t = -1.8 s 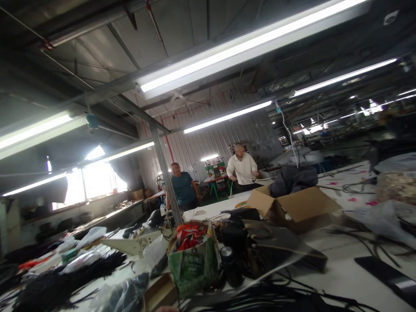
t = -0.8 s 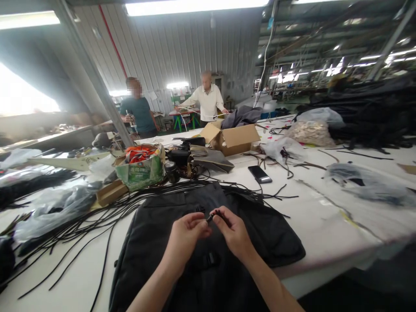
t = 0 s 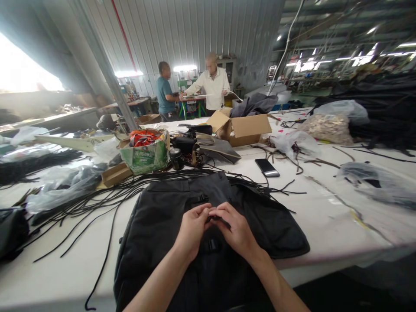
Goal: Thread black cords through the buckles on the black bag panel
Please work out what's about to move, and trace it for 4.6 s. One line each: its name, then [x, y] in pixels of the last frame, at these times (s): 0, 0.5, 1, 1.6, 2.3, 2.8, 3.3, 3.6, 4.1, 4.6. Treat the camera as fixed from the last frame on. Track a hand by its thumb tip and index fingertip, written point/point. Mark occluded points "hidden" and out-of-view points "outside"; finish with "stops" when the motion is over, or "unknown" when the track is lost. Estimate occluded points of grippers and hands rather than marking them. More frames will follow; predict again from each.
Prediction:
small black plastic cord lock: [210, 217] [213, 218] [214, 221] [216, 220] [216, 220] [204, 218] [204, 218] [199, 215] [200, 212] [201, 212]
thin black cord: [221, 221] [222, 219] [222, 222] [226, 218] [222, 221] [225, 223] [220, 223] [220, 224] [210, 222] [209, 216]
left hand: [209, 208]/[212, 205] [212, 215]/[221, 214] [215, 222]/[221, 219] [217, 229]/[218, 219] [219, 229]/[223, 220] [206, 220]/[206, 213] [206, 221]/[206, 215] [199, 219]/[199, 211] [201, 217]/[200, 208] [202, 216]/[201, 208]
right hand: [215, 220]/[209, 215] [220, 219]/[216, 218] [219, 223]/[214, 219] [222, 217]/[215, 214] [222, 219]/[216, 218] [236, 200]/[227, 189] [223, 226]/[219, 223] [220, 211]/[214, 203] [212, 209]/[208, 206] [214, 210]/[209, 211]

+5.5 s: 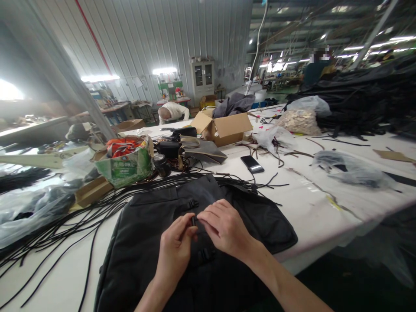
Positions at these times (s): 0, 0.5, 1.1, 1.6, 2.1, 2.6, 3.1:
thin black cord: [200, 223] [200, 223] [212, 222] [206, 226] [202, 227] [198, 227] [196, 228]
right hand: [203, 220]/[199, 219] [203, 221]/[202, 225] [207, 221]/[202, 218] [203, 223]/[200, 225] [205, 223]/[198, 225] [199, 223]/[194, 224] [197, 225]/[196, 229]

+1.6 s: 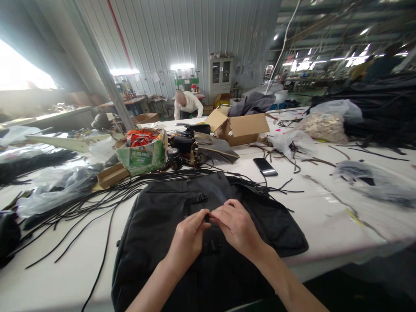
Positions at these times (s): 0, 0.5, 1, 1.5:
small black plastic cord lock: [208, 218] [204, 219] [201, 218] [200, 219]
thin black cord: [214, 219] [211, 220] [206, 220] [204, 220]
left hand: [204, 223]/[210, 211] [202, 224]/[207, 213] [199, 223]/[204, 213] [198, 224]/[202, 214]

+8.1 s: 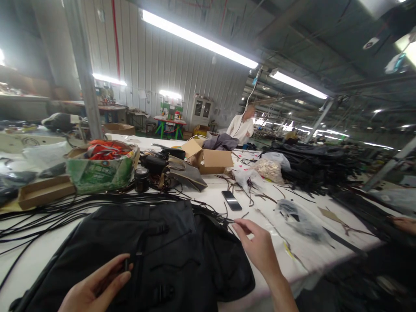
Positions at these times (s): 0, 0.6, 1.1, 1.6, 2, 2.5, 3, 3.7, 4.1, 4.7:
small black plastic cord lock: hidden [136, 261] [148, 274] [154, 275] [156, 269] [158, 269] [157, 269] [156, 270] [159, 270] [160, 270]
thin black cord: hidden [164, 246] [171, 252] [178, 253] [177, 257] [178, 258] [178, 255] stops
right hand: [237, 223]/[236, 221] [166, 269]/[163, 262] [167, 264]/[164, 264] [172, 271]/[166, 265] [172, 272]/[165, 271] [171, 273]/[164, 273] [171, 272]/[164, 273] [172, 272]/[162, 272] [169, 273]/[163, 274] [171, 273]/[165, 278]

